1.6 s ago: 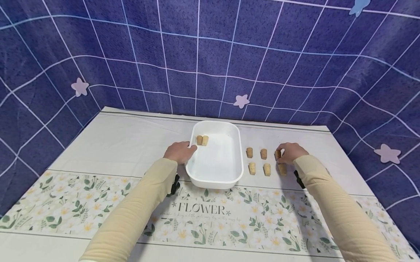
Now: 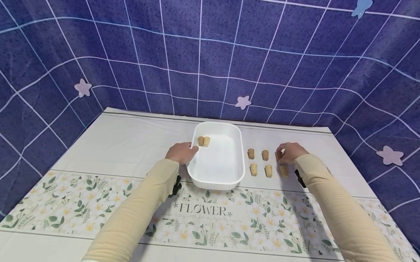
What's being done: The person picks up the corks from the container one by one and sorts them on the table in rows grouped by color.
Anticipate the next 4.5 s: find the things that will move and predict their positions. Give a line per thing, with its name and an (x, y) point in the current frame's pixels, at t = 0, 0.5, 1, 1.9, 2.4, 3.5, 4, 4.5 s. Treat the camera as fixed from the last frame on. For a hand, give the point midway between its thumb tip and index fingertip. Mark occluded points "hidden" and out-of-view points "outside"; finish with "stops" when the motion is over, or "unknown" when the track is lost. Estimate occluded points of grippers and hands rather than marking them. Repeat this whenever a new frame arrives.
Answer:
right hand: (274, 157) (275, 154) (266, 144) (233, 133) (216, 133) (203, 142) stops

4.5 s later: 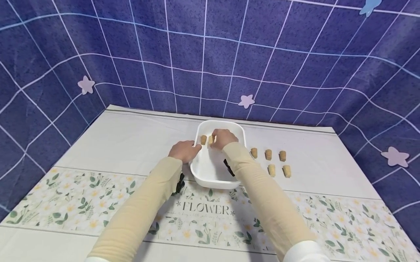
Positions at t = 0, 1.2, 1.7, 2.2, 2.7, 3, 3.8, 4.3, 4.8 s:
light tan cork: (211, 140) (229, 128) (246, 129) (264, 135) (283, 145) (291, 152) (301, 169) stops
right hand: (208, 142) (225, 129) (241, 130) (260, 136) (277, 146) (286, 153) (298, 172) stops

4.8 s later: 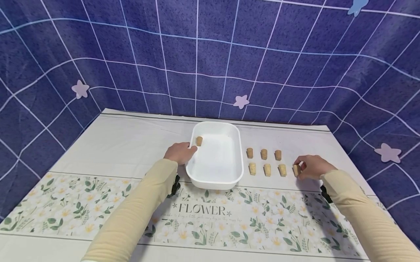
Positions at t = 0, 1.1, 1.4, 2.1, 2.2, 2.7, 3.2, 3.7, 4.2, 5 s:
right hand: (294, 173) (275, 151) (263, 146) (237, 137) (232, 137) (211, 138) (200, 141) (196, 141) (193, 141) (194, 147)

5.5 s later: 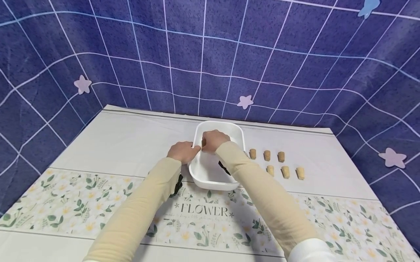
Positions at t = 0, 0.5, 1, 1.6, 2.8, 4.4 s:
dark brown cork: (203, 143) (210, 140) (219, 137) (240, 137) (288, 148) hidden
right hand: (200, 148) (206, 145) (216, 143) (236, 138) (283, 150) unknown

